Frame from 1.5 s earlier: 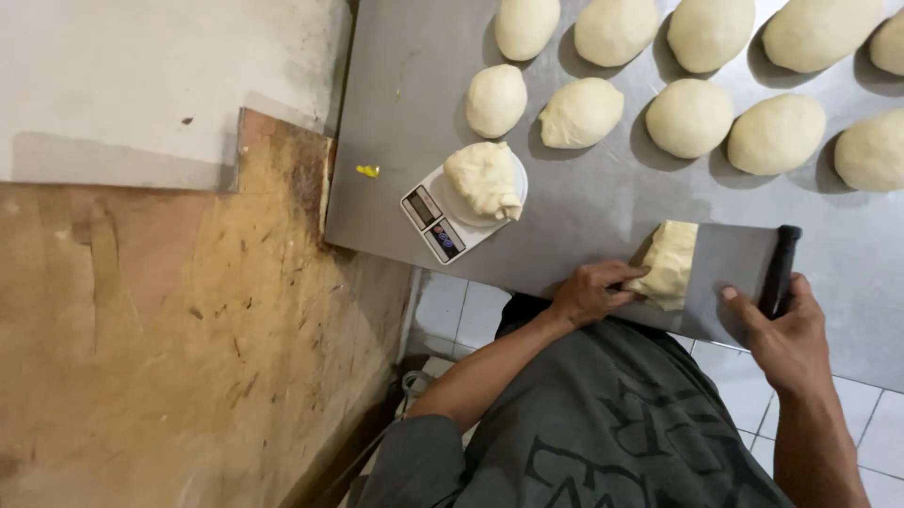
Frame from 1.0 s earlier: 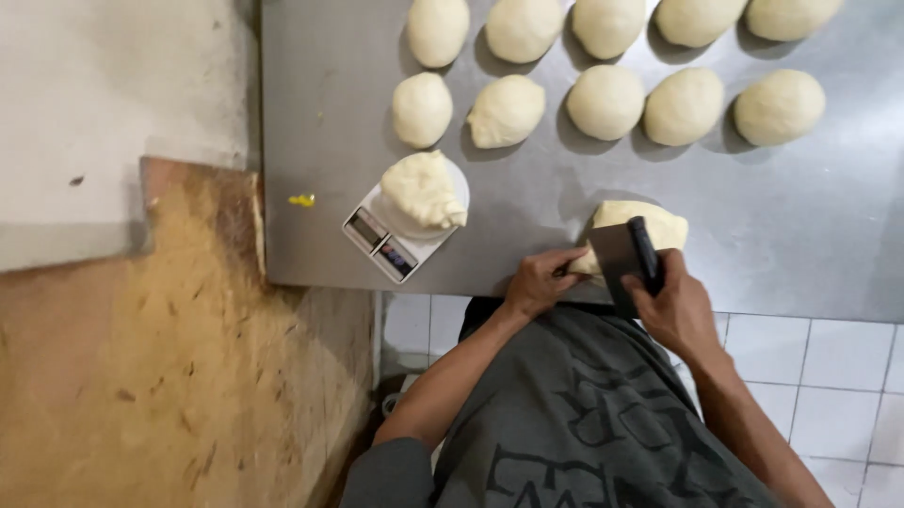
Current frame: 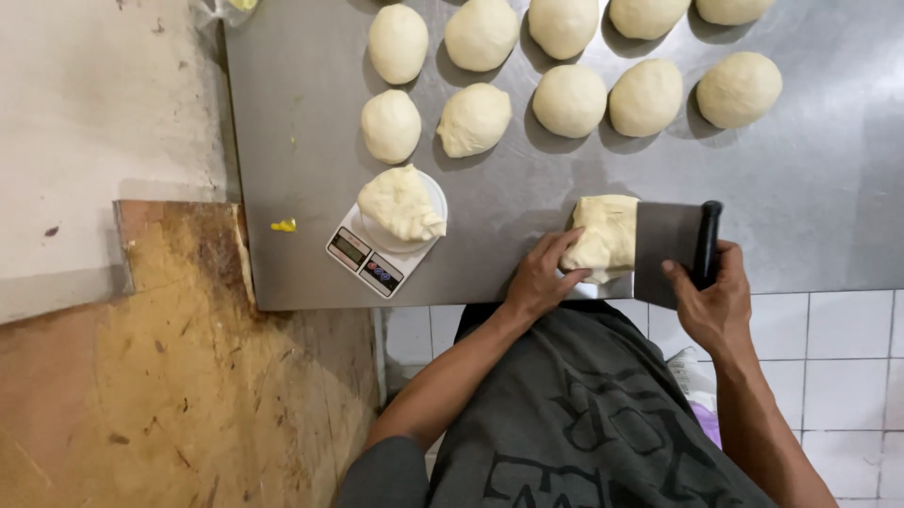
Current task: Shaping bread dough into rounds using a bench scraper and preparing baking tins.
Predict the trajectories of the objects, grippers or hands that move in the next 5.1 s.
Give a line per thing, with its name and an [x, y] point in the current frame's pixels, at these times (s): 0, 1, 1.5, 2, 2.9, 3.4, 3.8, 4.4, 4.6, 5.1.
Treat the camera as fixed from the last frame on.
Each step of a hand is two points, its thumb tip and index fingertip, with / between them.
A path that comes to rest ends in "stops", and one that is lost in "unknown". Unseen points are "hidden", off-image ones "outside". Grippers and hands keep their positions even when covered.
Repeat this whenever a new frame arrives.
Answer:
metal bench scraper with black handle: [675, 253] [759, 292] [823, 336] [663, 253] [624, 222] [672, 208] [680, 203] [687, 210] [695, 211] [688, 194]
lumpy piece of dough: [400, 205] [410, 162] [757, 224] stops
large smooth piece of dough: [602, 237] [602, 237] [602, 237] [619, 264] [573, 261] [494, 246] [416, 196] [432, 183] [417, 176] [396, 196]
left hand: [591, 276]/[579, 230] [372, 138]/[375, 135] [678, 322]/[690, 248] [612, 304]/[628, 234] [560, 288]/[565, 248] [476, 273]/[467, 238] [399, 224]/[364, 187] [457, 211]/[426, 171] [442, 183]/[432, 168] [621, 273]/[605, 227]
right hand: [669, 263]/[699, 247] [747, 298]/[767, 293] [814, 340]/[838, 337] [667, 274]/[697, 257] [620, 243]/[652, 229] [654, 211]/[687, 205] [663, 209]/[692, 195] [676, 214]/[691, 196] [683, 216]/[699, 201] [678, 203]/[691, 185]

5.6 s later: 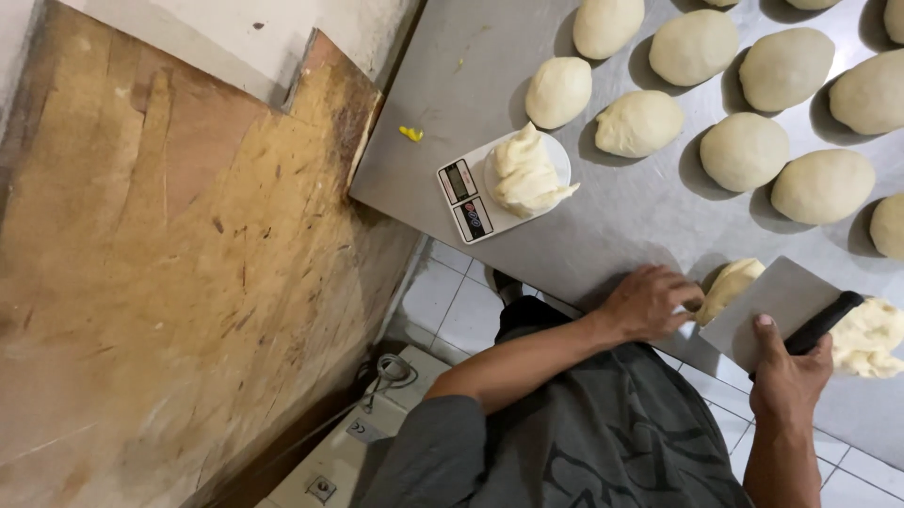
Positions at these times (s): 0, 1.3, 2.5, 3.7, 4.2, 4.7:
metal bench scraper with black handle: [777, 312] [717, 334] [720, 312] [725, 303] [724, 298] [732, 292]
small dough offcut: [729, 288] [770, 316] stops
left hand: [692, 318]/[699, 298] [684, 346]/[685, 337] [642, 264]/[642, 236] [628, 253]/[639, 249] [625, 241]/[631, 225] [652, 275]/[652, 260]
right hand: [763, 319]/[791, 318] [708, 360]/[750, 354] [708, 316]/[725, 309] [716, 306]/[736, 305] [713, 302]/[733, 301] [725, 297]/[743, 295]

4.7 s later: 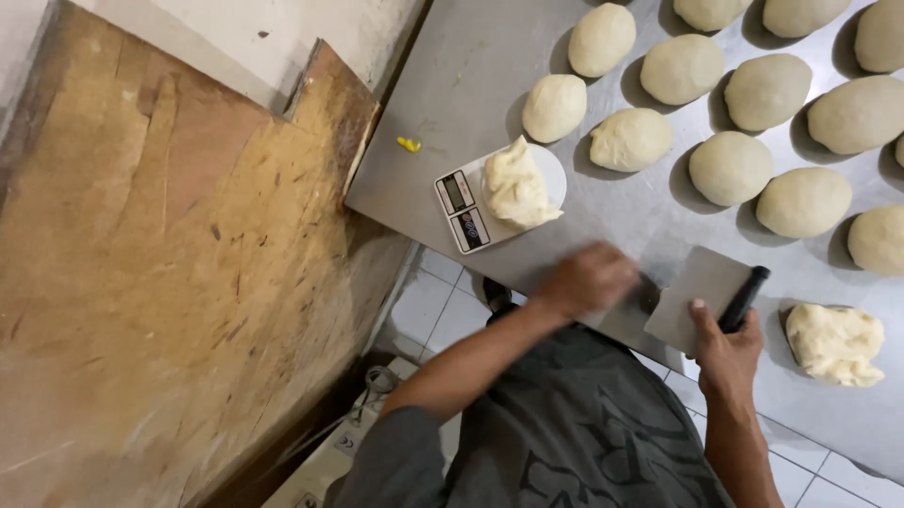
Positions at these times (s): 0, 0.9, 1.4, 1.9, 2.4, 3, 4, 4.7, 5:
metal bench scraper with black handle: [705, 298] [680, 308] [618, 279] [650, 289] stops
large smooth piece of dough: [518, 185] [518, 185] [531, 173] [558, 218] [624, 288] [651, 308] [675, 369] [706, 398] [685, 370]
left hand: [630, 280]/[630, 266] [569, 263]/[589, 223] [544, 191]/[533, 155] [561, 176]/[585, 197] [657, 261]/[664, 268] [694, 296]/[688, 303] [671, 370]/[682, 309] [747, 422]/[770, 383] [733, 388]/[773, 363]
right hand: [698, 302]/[715, 301] [674, 323]/[701, 310] [623, 306]/[650, 278] [604, 227]/[641, 204] [678, 279]/[656, 280] [736, 319]/[706, 304] [742, 406]/[749, 401] [766, 411]/[780, 401] [719, 362]/[737, 341]

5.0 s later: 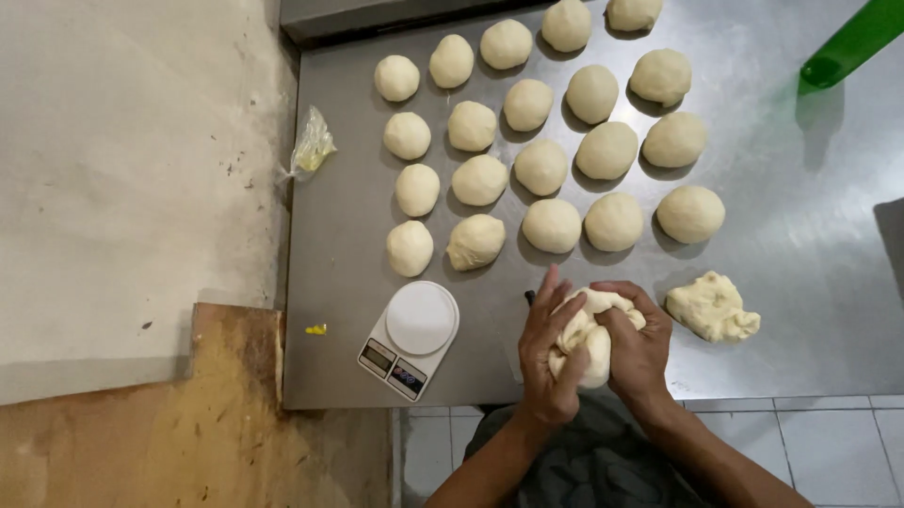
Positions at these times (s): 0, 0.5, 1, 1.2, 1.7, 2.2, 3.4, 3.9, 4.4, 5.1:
metal bench scraper with black handle: [523, 313] [523, 313] [523, 313] [523, 313] [523, 313] [523, 313] [541, 295] [801, 303] [796, 302] [679, 245]
lumpy piece of dough: [712, 308] [712, 308] [712, 308] [712, 308] [712, 308] [712, 308] [712, 308] [720, 283] [700, 268] [409, 299]
large smooth piece of dough: [590, 336] [580, 310] [505, 314] [463, 324] [417, 268] [332, 172] [324, 220] stops
left hand: [585, 339]/[585, 304] [573, 308]/[557, 267] [494, 309]/[466, 277] [447, 308]/[442, 296] [370, 264]/[371, 254] [316, 297]/[305, 274] [537, 316]/[532, 294] [720, 336]/[746, 257] [711, 289]/[687, 237] [475, 302]/[431, 265]
right hand: [601, 311]/[597, 288] [587, 280]/[588, 253] [514, 304]/[489, 234] [477, 311]/[424, 256] [405, 252]/[397, 235] [311, 183]/[305, 161] [557, 301]/[566, 292] [794, 303]/[834, 298] [794, 302]/[831, 294] [682, 244]/[707, 231]

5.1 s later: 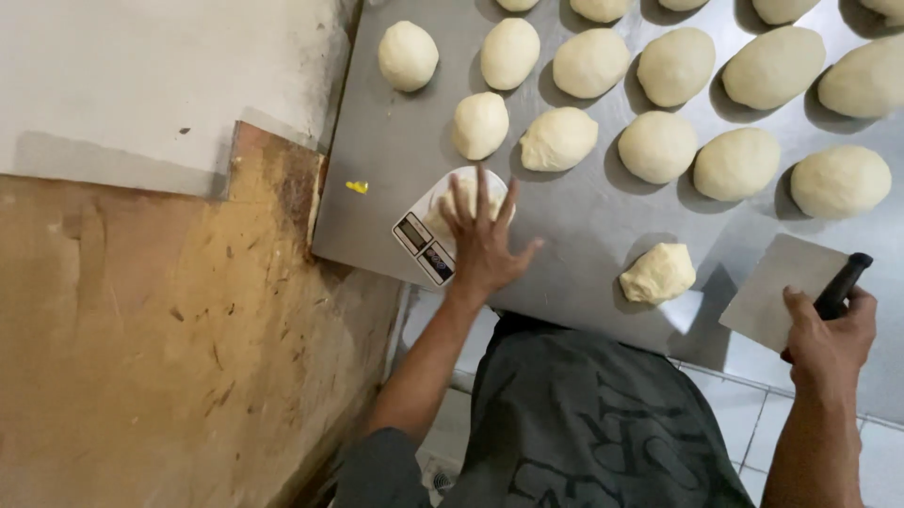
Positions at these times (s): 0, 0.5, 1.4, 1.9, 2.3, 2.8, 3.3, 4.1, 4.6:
metal bench scraper with black handle: [794, 294] [749, 279] [626, 247] [633, 242] [633, 235] [629, 262] [619, 261] [658, 276] [615, 239]
small dough offcut: [658, 274] [666, 253] [604, 261] [607, 253] [608, 251] [592, 245] [592, 245] [617, 261] [593, 252]
left hand: [538, 240]/[515, 178] [644, 282]/[641, 252] [591, 280]/[595, 264] [594, 269]/[593, 250] [597, 263]/[601, 246] [550, 257]/[560, 241] [451, 208]/[468, 187] [602, 266]/[613, 246] [587, 260]/[596, 243]
right hand: [790, 291]/[829, 292] [752, 282]/[788, 267] [623, 262]/[648, 245] [626, 260]/[652, 251] [625, 246]/[658, 240] [617, 258]/[654, 254] [615, 253]/[649, 243] [655, 270]/[679, 260] [614, 257]/[651, 242]

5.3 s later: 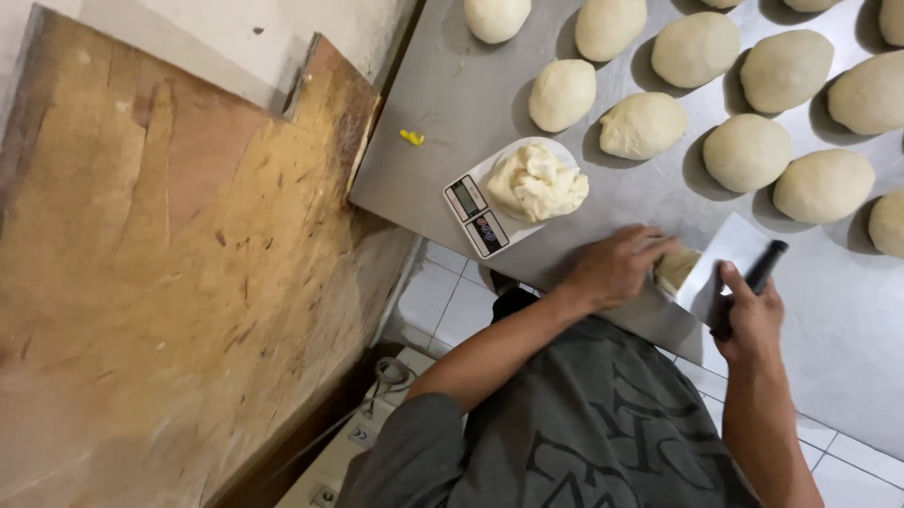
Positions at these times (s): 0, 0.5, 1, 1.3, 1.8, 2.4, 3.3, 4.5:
metal bench scraper with black handle: [730, 274] [726, 294] [689, 273] [605, 177] [584, 162] [720, 175] [635, 266] [699, 297]
small dough offcut: [677, 271] [684, 274] [688, 274] [691, 273] [691, 273] [691, 273] [691, 273] [656, 271]
left hand: [649, 260]/[676, 238] [668, 277]/[681, 256] [553, 190]/[541, 175] [544, 160]/[532, 145] [532, 168]/[536, 152] [632, 248]/[635, 240] [574, 205]/[580, 183] [654, 282]/[661, 252]
right hand: [724, 265]/[728, 261] [723, 286]/[737, 283] [678, 266]/[699, 261] [591, 198]/[622, 179] [553, 183]/[593, 154] [698, 178]/[722, 165] [626, 265]/[661, 256] [687, 295]/[725, 287]

